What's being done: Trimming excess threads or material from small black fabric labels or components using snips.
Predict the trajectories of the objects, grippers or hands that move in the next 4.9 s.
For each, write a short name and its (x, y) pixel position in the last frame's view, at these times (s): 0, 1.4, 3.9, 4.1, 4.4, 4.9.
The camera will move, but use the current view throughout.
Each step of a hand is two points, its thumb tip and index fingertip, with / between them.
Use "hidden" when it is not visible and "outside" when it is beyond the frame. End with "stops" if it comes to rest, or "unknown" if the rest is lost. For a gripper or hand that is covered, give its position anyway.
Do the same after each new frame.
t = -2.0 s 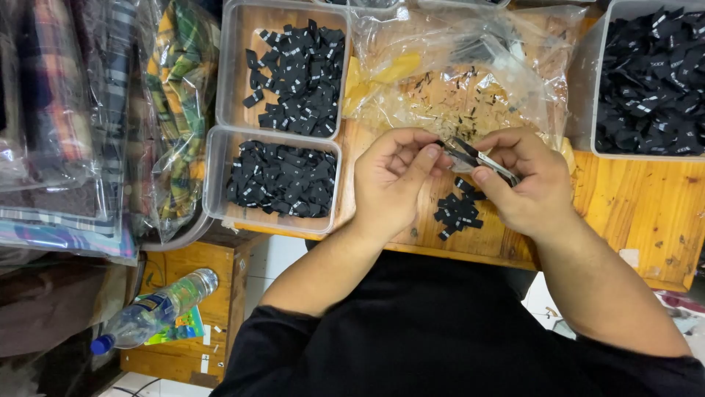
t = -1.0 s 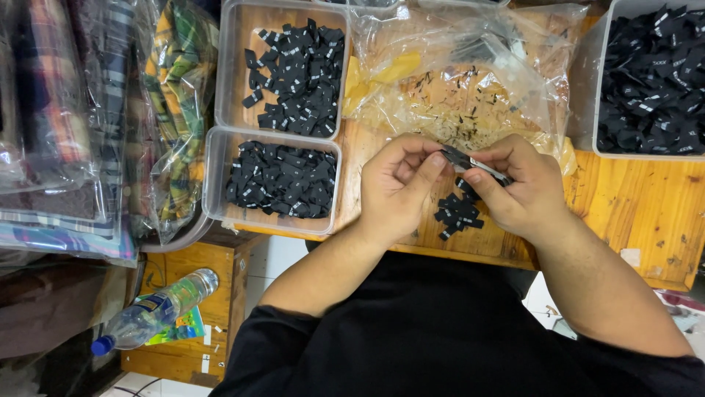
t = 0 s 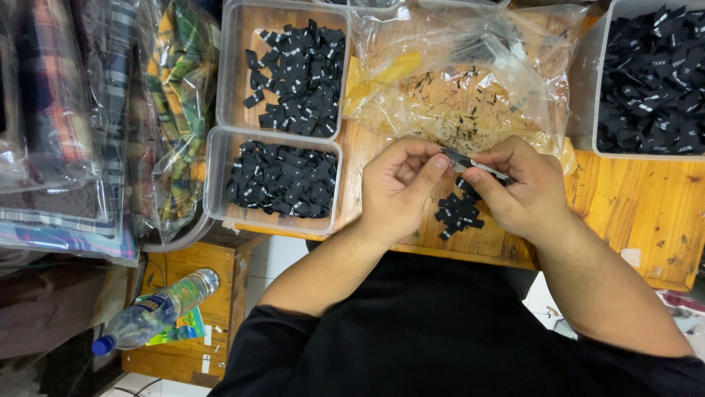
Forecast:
thread snips with black blades: (478, 167) (478, 169) hidden hidden (620, 205) (564, 139)
small black fabric label: (446, 152) (447, 157) (431, 184) (402, 190) (307, 150) hidden
left hand: (442, 156)/(442, 149) (440, 161)/(442, 151) (405, 195)/(430, 174) (381, 195)/(403, 183) (291, 158)/(310, 141) (293, 131)/(293, 90)
right hand: (474, 167)/(479, 157) (473, 170)/(479, 161) outside outside (516, 217)/(584, 210) (546, 150)/(550, 137)

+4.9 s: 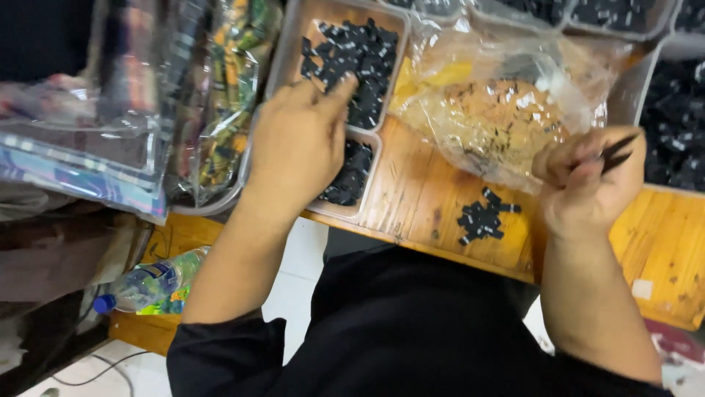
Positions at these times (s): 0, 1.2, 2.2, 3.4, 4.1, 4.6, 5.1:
thread snips with black blades: (604, 158) (579, 151) (505, 187) (504, 177) stops
small black fabric label: hidden (501, 185) (479, 152) (482, 155) stops
left hand: (342, 113)/(350, 75) (487, 185)/(495, 182) (471, 159)/(470, 147) (476, 159)/(476, 154) stops
right hand: (586, 165)/(588, 156) (590, 161)/(549, 146) (489, 200)/(490, 202) (498, 187)/(499, 166) (501, 179)/(502, 165) stops

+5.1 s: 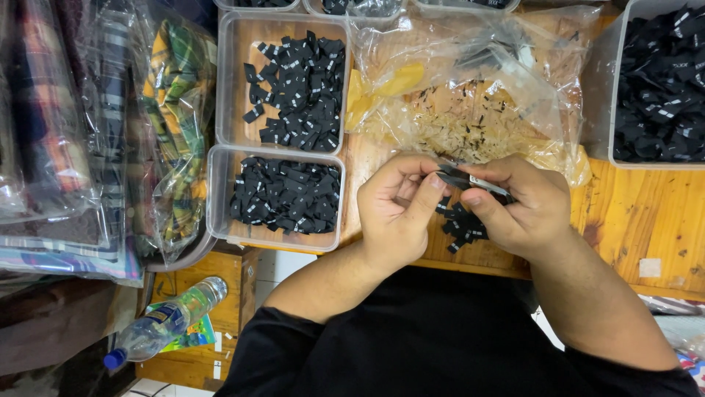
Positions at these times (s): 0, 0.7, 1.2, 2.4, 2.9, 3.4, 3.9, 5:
thread snips with black blades: (476, 182) (475, 182) (476, 183) (482, 177) (491, 178) (485, 174) (501, 172) (501, 156)
small black fabric label: (442, 172) (439, 173) (443, 172) (440, 167) (441, 180) (451, 175) (458, 173) (464, 166)
left hand: (438, 175)/(439, 166) (437, 175)/(437, 165) (436, 177)/(437, 167) (435, 171)/(437, 163) (455, 183)/(449, 169) stops
right hand: (468, 187)/(469, 168) (466, 187)/(465, 170) (468, 186)/(469, 173) (474, 180)/(475, 167) (471, 181)/(479, 166) (467, 181)/(469, 175) (471, 177)/(481, 163) (479, 160)/(485, 162)

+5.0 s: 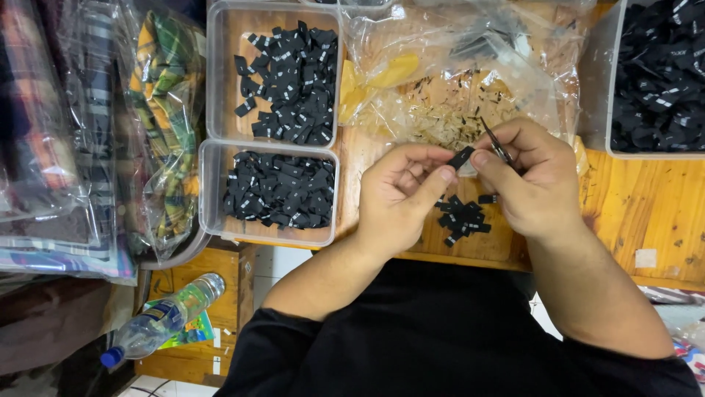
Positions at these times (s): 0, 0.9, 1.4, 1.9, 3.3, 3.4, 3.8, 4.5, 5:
thread snips with black blades: (498, 148) (485, 159) (458, 170) (458, 171) (459, 171) stops
small black fabric label: (460, 158) (435, 155) (423, 160) (423, 159) (425, 159) stops
left hand: (452, 173)/(449, 155) (432, 163)/(432, 155) (419, 160)/(424, 154) stops
right hand: (476, 152)/(482, 154) (475, 166)/(468, 153) (453, 173)/(447, 170) stops

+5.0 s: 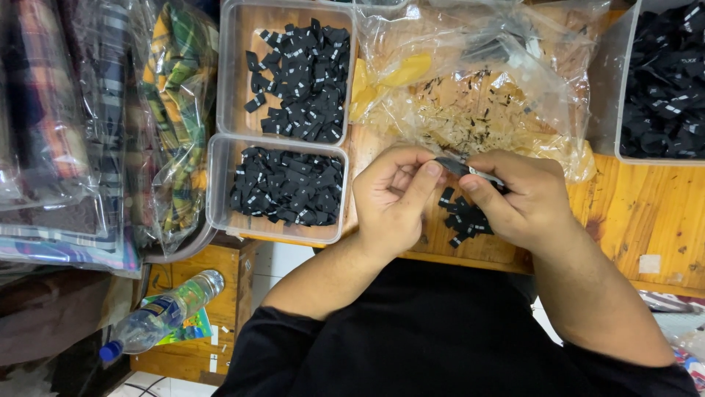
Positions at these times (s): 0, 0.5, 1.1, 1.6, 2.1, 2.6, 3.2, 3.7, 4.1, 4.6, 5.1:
thread snips with black blades: (473, 172) (474, 172) (474, 172) (479, 164) (488, 151) (486, 150) (471, 162) (460, 164) stops
small black fabric label: (439, 160) (440, 161) (441, 161) (441, 159) (435, 150) (424, 146) stops
left hand: (434, 161)/(435, 156) (435, 161)/(437, 159) (435, 163)/(437, 159) (437, 161)/(439, 152) (427, 154)/(436, 133) (428, 148)/(418, 131) (423, 150)/(412, 132) (419, 148)/(402, 127) (421, 151)/(401, 131) stops
right hand: (464, 169)/(459, 172) (469, 169)/(462, 172) (466, 171)/(463, 172) (474, 162)/(468, 162) (488, 149)/(474, 151) (489, 148)/(472, 151) (470, 160)/(462, 165) (455, 163)/(454, 164) stops

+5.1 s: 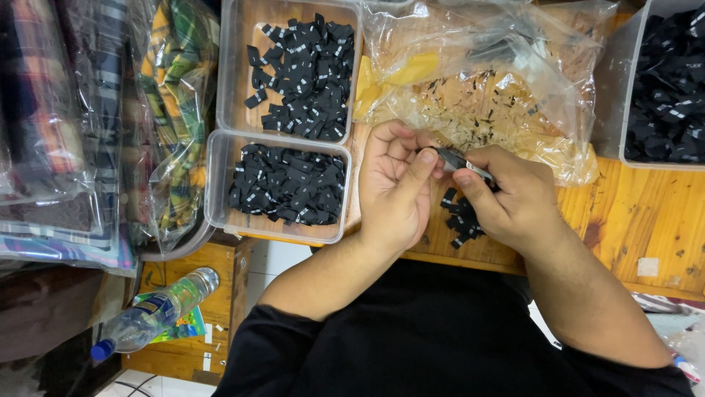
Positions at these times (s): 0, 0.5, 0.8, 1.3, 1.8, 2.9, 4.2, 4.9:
thread snips with black blades: (467, 167) (467, 165) (466, 164) (465, 166) (468, 166) (491, 147) (494, 154) (489, 180)
small black fabric label: (430, 149) (430, 150) (433, 150) (434, 151) (434, 153) (446, 144) hidden hidden
left hand: (431, 153)/(408, 135) (432, 153)/(406, 134) (434, 154)/(408, 134) (434, 155)/(409, 137) (433, 155)/(406, 136) (440, 152)/(438, 139) (354, 208)/(366, 182) (443, 204)/(441, 162)
right hand: (461, 166)/(461, 167) (458, 163)/(457, 164) (459, 164)/(459, 162) (458, 164)/(457, 164) (459, 165)/(456, 164) (493, 151)/(493, 130) (496, 170)/(501, 141) (493, 193)/(495, 167)

